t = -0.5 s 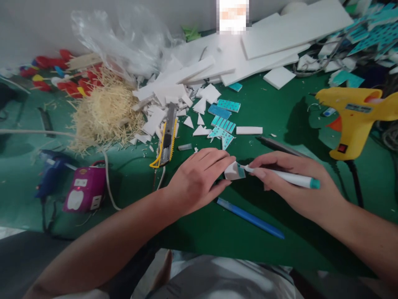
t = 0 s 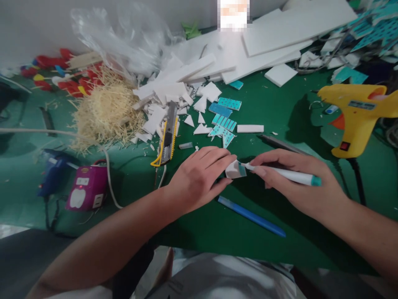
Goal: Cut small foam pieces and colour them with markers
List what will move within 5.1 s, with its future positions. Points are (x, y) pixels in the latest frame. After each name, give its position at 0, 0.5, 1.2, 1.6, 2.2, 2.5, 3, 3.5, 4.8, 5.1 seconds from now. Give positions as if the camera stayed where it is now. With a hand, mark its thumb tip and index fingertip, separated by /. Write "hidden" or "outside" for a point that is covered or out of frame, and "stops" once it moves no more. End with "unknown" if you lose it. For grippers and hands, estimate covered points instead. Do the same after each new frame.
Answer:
white marker with teal end: (284, 174) (290, 180) (284, 171) (284, 173) (283, 173) (286, 177) (284, 175) (284, 181) (282, 178) (281, 175)
right hand: (255, 167)/(253, 172) (256, 167)/(258, 182) (251, 165)/(250, 167) (251, 166)/(253, 174) (252, 166)/(251, 170) (253, 168)/(254, 178) (254, 168)/(251, 174) (254, 170)/(252, 180) (252, 170)/(250, 178) (252, 168)/(248, 172)

